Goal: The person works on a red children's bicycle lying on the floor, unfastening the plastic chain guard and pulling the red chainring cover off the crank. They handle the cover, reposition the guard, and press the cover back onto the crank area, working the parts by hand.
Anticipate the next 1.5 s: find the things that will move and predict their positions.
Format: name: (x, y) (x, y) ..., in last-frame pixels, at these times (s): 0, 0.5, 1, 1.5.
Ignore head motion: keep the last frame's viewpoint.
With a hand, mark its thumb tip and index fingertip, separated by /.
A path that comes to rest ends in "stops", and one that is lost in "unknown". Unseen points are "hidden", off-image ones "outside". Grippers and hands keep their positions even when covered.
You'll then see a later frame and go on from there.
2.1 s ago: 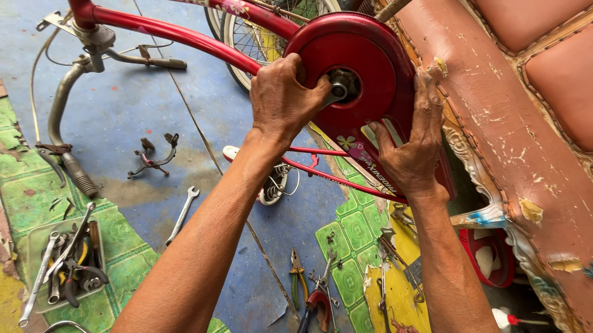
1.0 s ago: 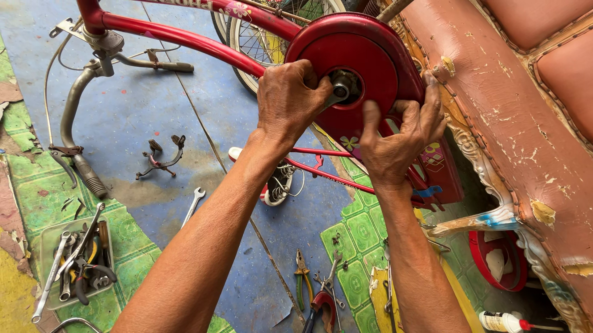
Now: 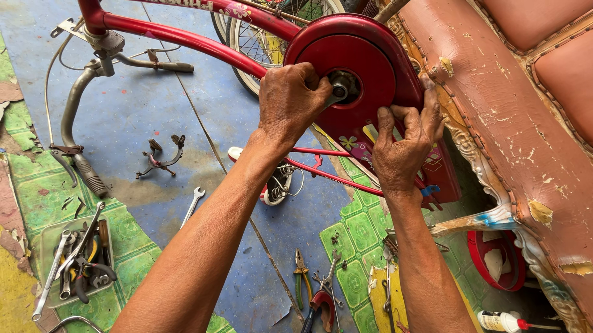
left hand: (325, 78)/(319, 86) (327, 80)/(319, 88) (323, 76)/(301, 49) (323, 75)/(301, 49)

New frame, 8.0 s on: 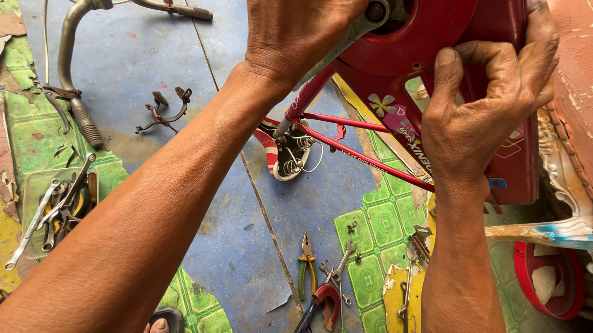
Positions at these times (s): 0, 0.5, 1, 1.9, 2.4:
right hand: (443, 73)/(451, 68) (440, 67)/(450, 67) (442, 64)/(452, 62) (443, 56)/(446, 62) (444, 59)/(450, 61)

